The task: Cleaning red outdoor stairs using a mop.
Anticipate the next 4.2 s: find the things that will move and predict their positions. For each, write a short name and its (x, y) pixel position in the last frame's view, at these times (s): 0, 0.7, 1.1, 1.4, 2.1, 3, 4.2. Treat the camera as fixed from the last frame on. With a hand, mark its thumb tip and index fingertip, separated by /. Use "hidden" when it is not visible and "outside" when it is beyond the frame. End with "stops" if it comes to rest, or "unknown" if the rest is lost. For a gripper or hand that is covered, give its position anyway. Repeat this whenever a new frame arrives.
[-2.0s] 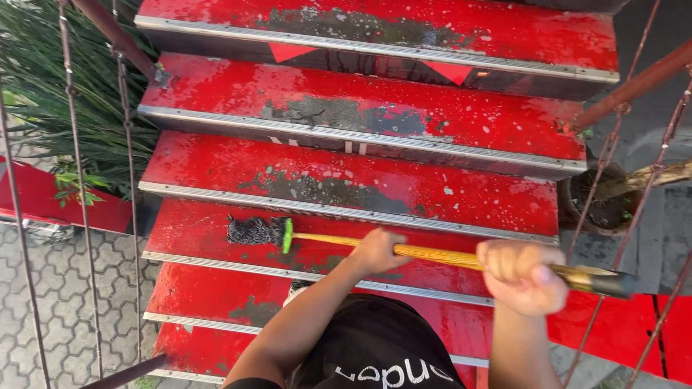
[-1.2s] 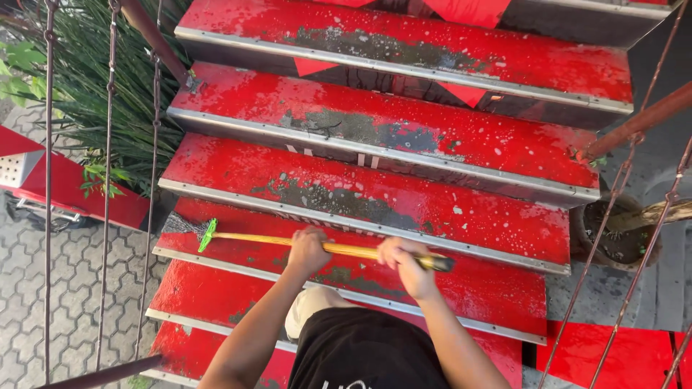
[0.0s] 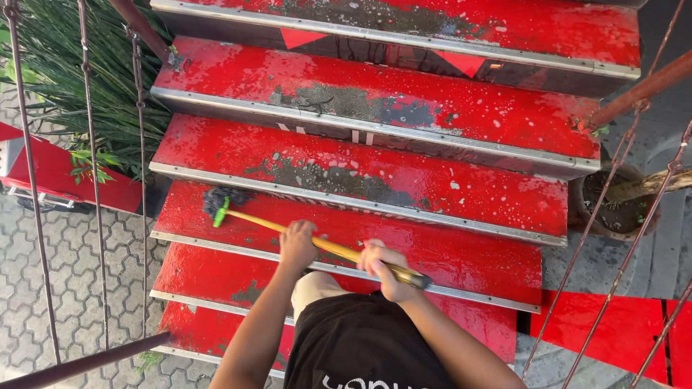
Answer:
wooden-handled string mop with green clamp: (279, 228) (360, 261) (273, 236) (323, 239) (308, 245) (359, 269) (259, 216)
left hand: (322, 244)/(314, 232) (404, 280)/(400, 279) (310, 250)/(304, 241) (366, 258)/(365, 250) (346, 258)/(343, 247) (408, 290)/(407, 284) (296, 239)/(292, 245)
right hand: (373, 259)/(372, 273) outside/(532, 352) (356, 279)/(357, 286) (447, 274)/(436, 276) (427, 275)/(420, 281) (537, 359)/(531, 363) (329, 278)/(344, 280)

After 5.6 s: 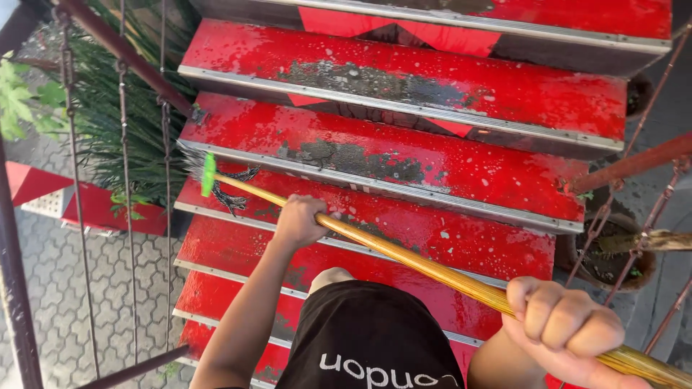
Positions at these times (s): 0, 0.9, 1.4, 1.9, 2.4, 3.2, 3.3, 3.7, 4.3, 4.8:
wooden-handled string mop with green clamp: (279, 201) (282, 186) (278, 181) (308, 189) (283, 184) (242, 190) (241, 192) (331, 185) (255, 187) (329, 191)
left hand: (334, 215)/(321, 220) (313, 217)/(309, 194) (321, 210)/(322, 201) (348, 220)/(354, 214) (334, 201)/(325, 210) (291, 210)/(288, 209) (292, 213)/(288, 208) (389, 221)/(390, 217) (298, 206)/(292, 208) (392, 233)/(378, 239)
right hand: (647, 382)/(572, 350) (371, 216)/(374, 232) (363, 177)/(370, 201) (428, 188)/(431, 209) (385, 190)/(385, 201) (324, 194)/(331, 211) (325, 194)/(332, 211) (501, 180)/(489, 199) (331, 214)/(335, 224) (445, 249)/(448, 276)

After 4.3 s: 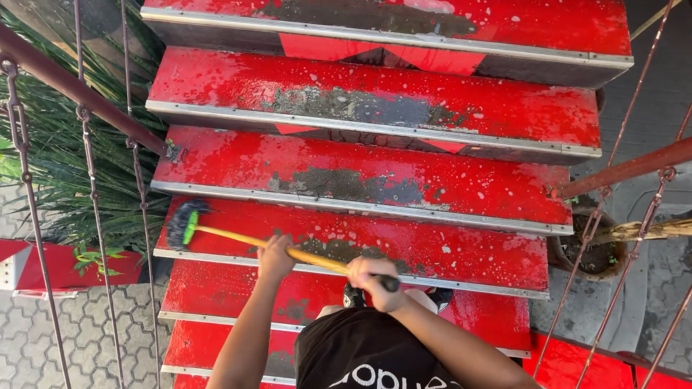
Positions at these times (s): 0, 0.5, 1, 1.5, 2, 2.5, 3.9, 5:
wooden-handled string mop with green clamp: (259, 243) (365, 257) (328, 260) (272, 257) (361, 266) (285, 242) (370, 245) (402, 259)
left hand: (301, 247)/(293, 249) (421, 277)/(404, 282) (364, 276)/(375, 270) (311, 270)/(310, 260) (412, 282)/(398, 286) (324, 250)/(319, 249) (420, 264)/(412, 260) (355, 284)/(335, 252)
right hand: (363, 275)/(370, 286) (585, 381)/outside (514, 351)/(493, 341) (382, 298)/(386, 307) (569, 345)/(557, 351) (401, 253)/(405, 262) (567, 304)/(554, 302) (342, 267)/(351, 263)

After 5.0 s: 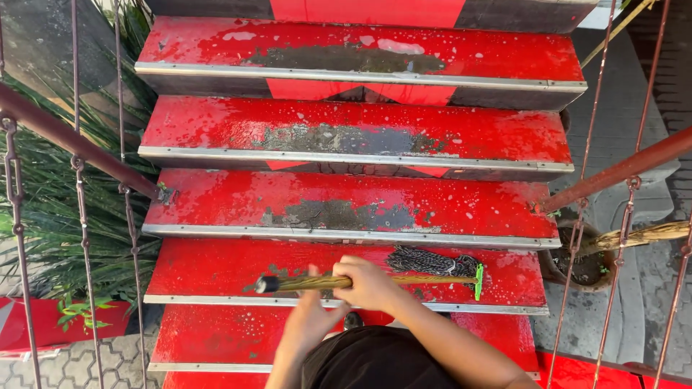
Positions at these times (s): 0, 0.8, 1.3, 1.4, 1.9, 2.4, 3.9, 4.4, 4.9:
wooden-handled string mop with green clamp: (395, 280) (424, 282) (350, 296) (360, 299) (420, 286) (356, 275) (325, 240) (358, 257) (286, 251)
left hand: (350, 309)/(329, 278) (331, 278)/(335, 291) (185, 325)/(196, 342) (211, 319)/(216, 337) (321, 297)/(319, 310) (189, 285)/(202, 312) (190, 245)/(185, 258) (246, 262)/(246, 269) (89, 276)/(96, 294)
right hand: (336, 292)/(346, 288) (382, 291)/(390, 290) (291, 318)/(305, 320) (301, 316)/(317, 318) (372, 300)/(380, 300) (290, 295)/(307, 298) (272, 262)/(285, 264) (312, 270)/(324, 272) (227, 282)/(238, 283)

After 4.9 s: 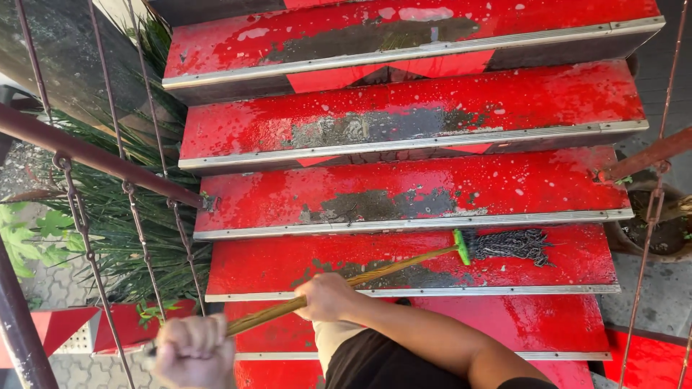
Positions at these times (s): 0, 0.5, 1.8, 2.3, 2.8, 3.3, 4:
wooden-handled string mop with green clamp: (359, 279) (458, 268) (363, 281) (432, 264) (407, 285) (454, 275) (351, 278)
left hand: (179, 332)/(188, 349) (351, 274)/(348, 291) (185, 297)/(195, 319) (303, 264)/(304, 277) (224, 312)/(234, 331) (326, 286)/(325, 304) (164, 384)/(165, 336)
right hand: (300, 306)/(310, 306) (407, 273)/(418, 274) (307, 296)/(322, 294) (383, 271)/(390, 264) (341, 290)/(354, 289) (397, 285)/(407, 275) (309, 279)/(329, 284)

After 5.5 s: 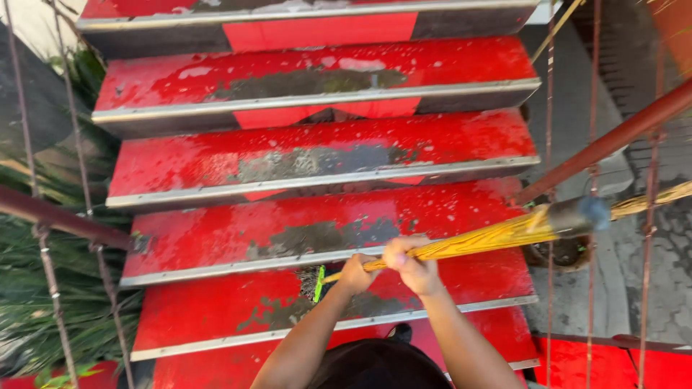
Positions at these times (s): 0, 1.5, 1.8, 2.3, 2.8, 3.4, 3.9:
wooden-handled string mop with green clamp: (344, 274) (400, 256) (377, 258) (286, 272) (413, 259) (378, 261) (288, 277)
left hand: (377, 267)/(378, 269) (415, 260)/(414, 262) (391, 262)/(390, 268) (301, 270)/(301, 275) (405, 237)/(425, 255) (390, 256)/(391, 254) (304, 279)/(302, 281)
right hand: (385, 250)/(393, 266) (401, 253)/(423, 273) (377, 247)/(399, 267) (297, 262)/(313, 280) (404, 249)/(415, 264) (378, 251)/(398, 266) (304, 272)/(323, 290)

